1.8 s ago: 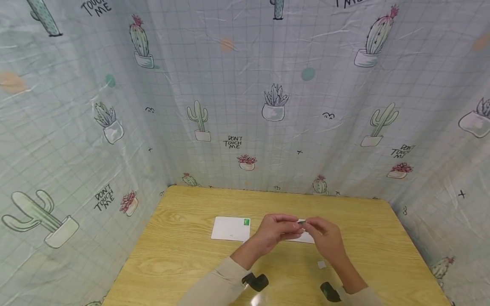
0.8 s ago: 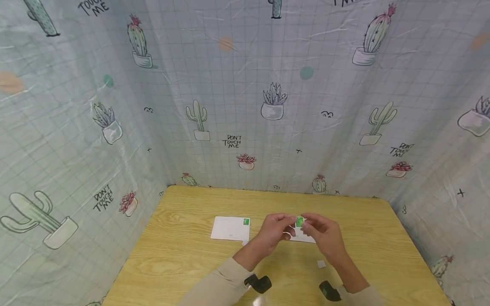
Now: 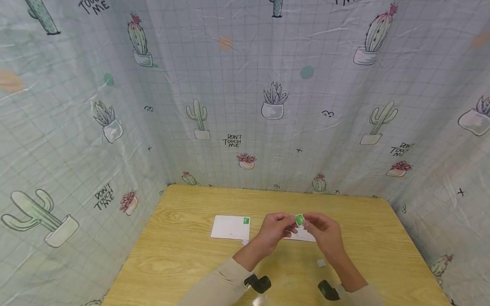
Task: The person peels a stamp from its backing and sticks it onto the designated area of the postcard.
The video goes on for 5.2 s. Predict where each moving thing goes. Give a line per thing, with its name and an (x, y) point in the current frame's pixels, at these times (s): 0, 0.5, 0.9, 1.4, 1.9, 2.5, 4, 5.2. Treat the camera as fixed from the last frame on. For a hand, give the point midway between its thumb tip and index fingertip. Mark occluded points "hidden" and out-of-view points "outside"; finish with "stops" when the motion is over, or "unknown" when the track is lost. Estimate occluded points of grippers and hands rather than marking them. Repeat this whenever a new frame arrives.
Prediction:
left hand: (296, 221) (298, 225) (296, 224) (299, 224) (298, 223) (295, 224) (277, 226) (277, 228)

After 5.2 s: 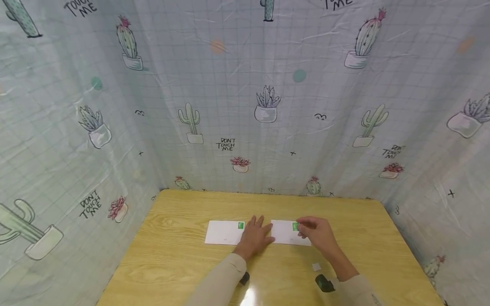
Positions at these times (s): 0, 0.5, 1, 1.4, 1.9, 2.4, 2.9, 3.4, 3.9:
small green postage stamp: (296, 227) (294, 226) (297, 225) (300, 224) (304, 224) stops
right hand: (297, 225) (295, 224) (298, 223) (301, 223) (305, 223) (309, 224) (307, 222) (306, 224) (305, 225)

